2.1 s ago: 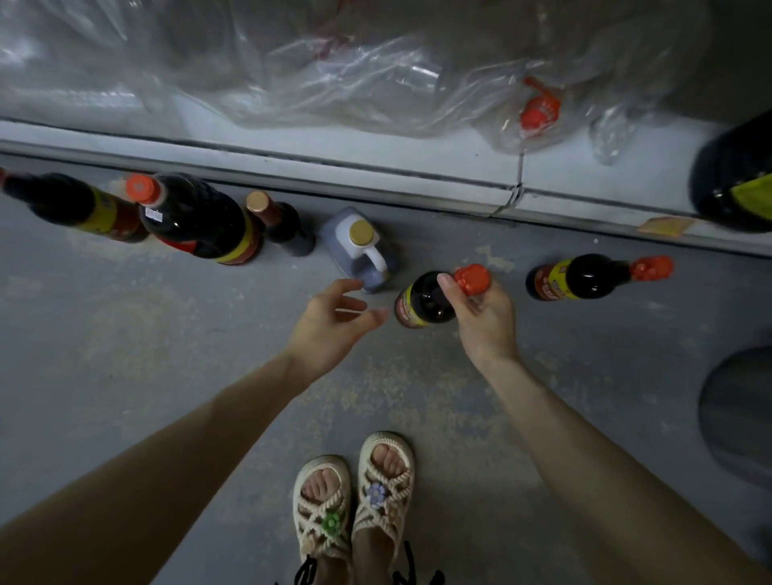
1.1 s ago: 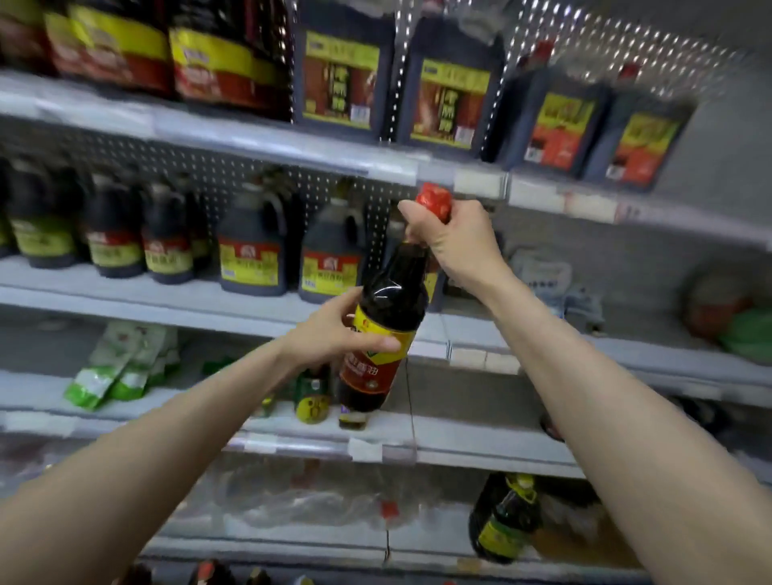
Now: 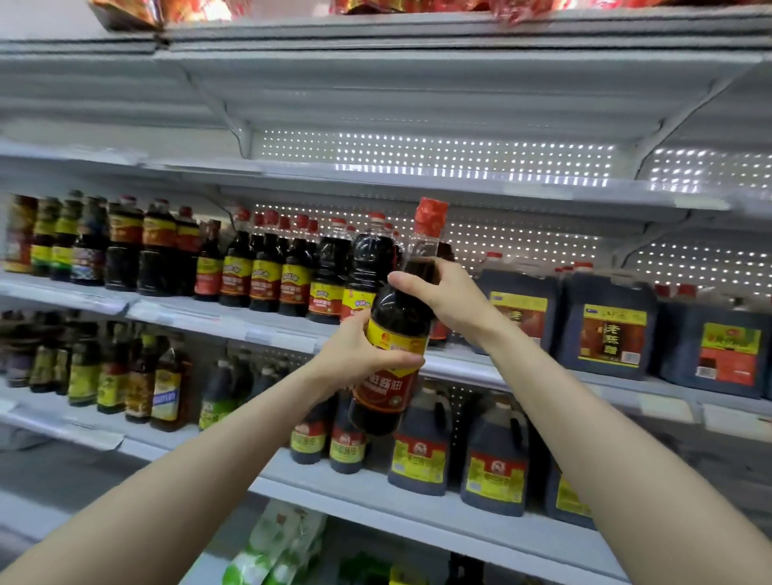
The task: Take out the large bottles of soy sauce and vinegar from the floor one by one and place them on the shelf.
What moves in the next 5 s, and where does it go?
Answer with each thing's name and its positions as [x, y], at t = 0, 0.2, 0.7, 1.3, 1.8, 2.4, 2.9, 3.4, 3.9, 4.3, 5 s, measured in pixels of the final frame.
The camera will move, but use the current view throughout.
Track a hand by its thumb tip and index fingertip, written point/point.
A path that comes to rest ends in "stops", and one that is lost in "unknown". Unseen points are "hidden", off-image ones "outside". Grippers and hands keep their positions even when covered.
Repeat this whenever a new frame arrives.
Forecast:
slim soy sauce bottle with red cap: [398, 326] [319, 309] [225, 274] [238, 245] [250, 254] [254, 261] [258, 262] [251, 262] [252, 262] [256, 261] [262, 264]
left hand: [423, 358]/[406, 324] [324, 340]/[325, 309] [227, 301]/[234, 279] [239, 265]/[243, 250] [252, 270]/[256, 260] [256, 270]/[257, 264] [252, 268]/[260, 263] [235, 266]/[244, 258] [235, 265]/[245, 259] [238, 263]/[250, 258] [246, 266]/[256, 262]
right hand: [388, 274]/[395, 278] [308, 258]/[315, 264] [212, 233]/[223, 240] [224, 213]/[238, 209] [246, 226]/[249, 227] [251, 229]/[259, 231] [258, 232]/[276, 233] [250, 262]/[274, 258] [255, 263]/[275, 259] [259, 260]/[280, 258] [265, 263]/[285, 260]

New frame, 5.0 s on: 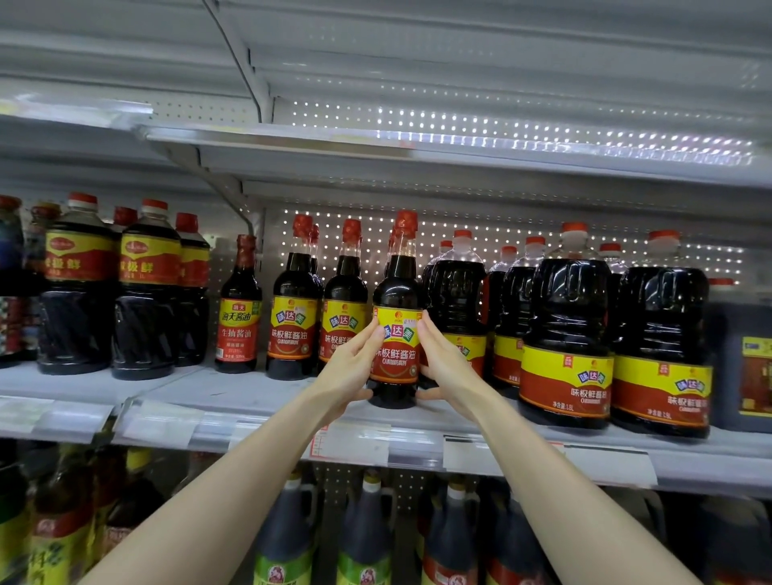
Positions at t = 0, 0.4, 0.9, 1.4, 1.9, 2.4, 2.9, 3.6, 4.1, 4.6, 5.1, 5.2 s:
left hand: [386, 325]/[378, 312] [386, 325]/[378, 313] [387, 325]/[381, 313] [387, 325]/[379, 313] [386, 327]/[381, 318] [425, 348]/[410, 328] outside outside outside outside outside outside
right hand: [417, 317]/[425, 306] [415, 318]/[423, 307] [415, 316]/[423, 307] [415, 318]/[422, 307] [415, 318]/[423, 308] [480, 345]/[475, 331] outside outside outside outside outside outside

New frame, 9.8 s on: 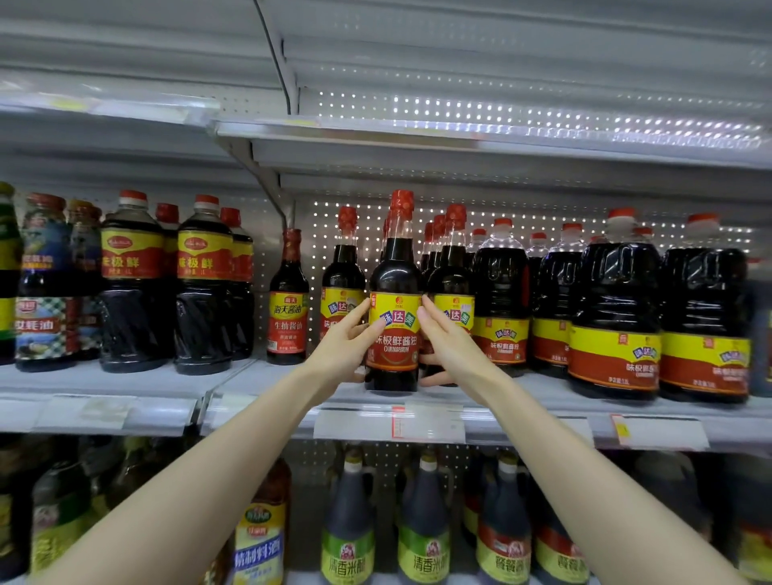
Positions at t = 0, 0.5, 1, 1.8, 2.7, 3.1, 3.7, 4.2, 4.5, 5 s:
left hand: [385, 318]/[370, 294] [388, 318]/[371, 295] [388, 315]/[372, 295] [391, 315]/[374, 295] [389, 315]/[373, 294] [387, 314]/[372, 295] [404, 315]/[385, 303] [547, 494]/[514, 450] outside outside
right hand: [417, 308]/[424, 293] [415, 312]/[421, 297] [414, 308]/[421, 296] [413, 307]/[419, 296] [411, 307]/[419, 296] [409, 307]/[419, 295] [452, 309]/[450, 302] [620, 457]/[598, 445] outside outside

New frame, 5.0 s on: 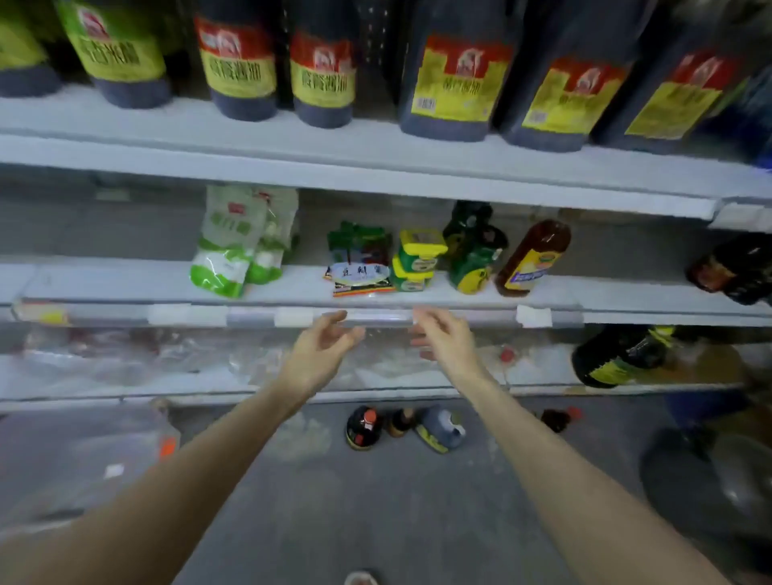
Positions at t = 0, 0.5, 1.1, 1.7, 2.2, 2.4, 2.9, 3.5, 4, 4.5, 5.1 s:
large soy sauce bottle with red handle: [363, 427] [363, 427] [363, 431] [357, 448] [370, 436] [384, 380] [506, 30] hidden hidden hidden outside
left hand: [358, 325]/[349, 309] [351, 420]/[343, 412] [336, 445]/[329, 441] [337, 448]/[331, 441] [353, 427]/[343, 416] [371, 368]/[362, 358] outside unknown
right hand: [412, 309]/[408, 315] [380, 418]/[377, 422] [356, 439]/[354, 445] [357, 437]/[355, 440] [371, 409]/[379, 437] [385, 339]/[409, 367] unknown

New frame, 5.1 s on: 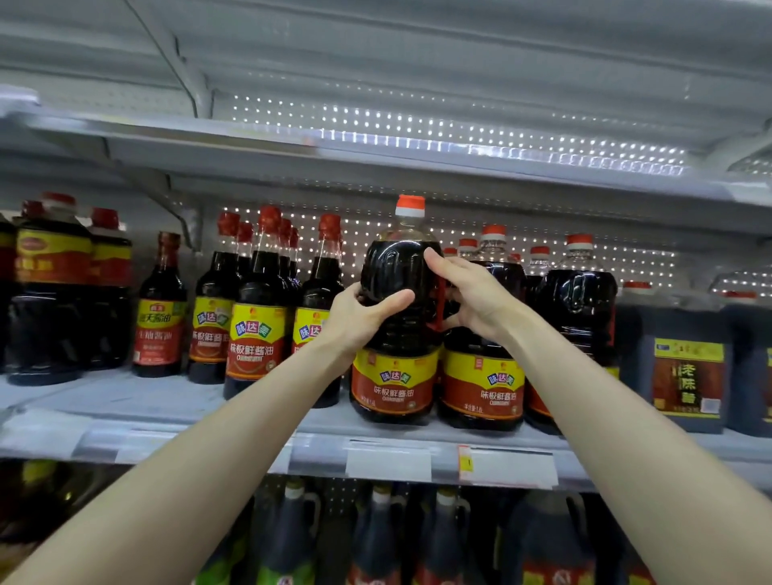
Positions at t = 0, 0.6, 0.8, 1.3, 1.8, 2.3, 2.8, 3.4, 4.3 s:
left hand: [410, 293]/[395, 287] [407, 289]/[395, 297] [405, 287]/[395, 300] [398, 295]/[387, 303] [384, 335]/[357, 313] [385, 335]/[359, 311] [387, 346]/[358, 315] [386, 345]/[357, 317] [417, 344]/[384, 319]
right hand: [421, 253]/[415, 269] [421, 252]/[412, 270] [420, 258]/[412, 275] [426, 277]/[428, 283] [424, 340]/[434, 323] [428, 333]/[434, 322] [432, 334]/[434, 322] [434, 333]/[435, 323] [493, 346]/[480, 339]

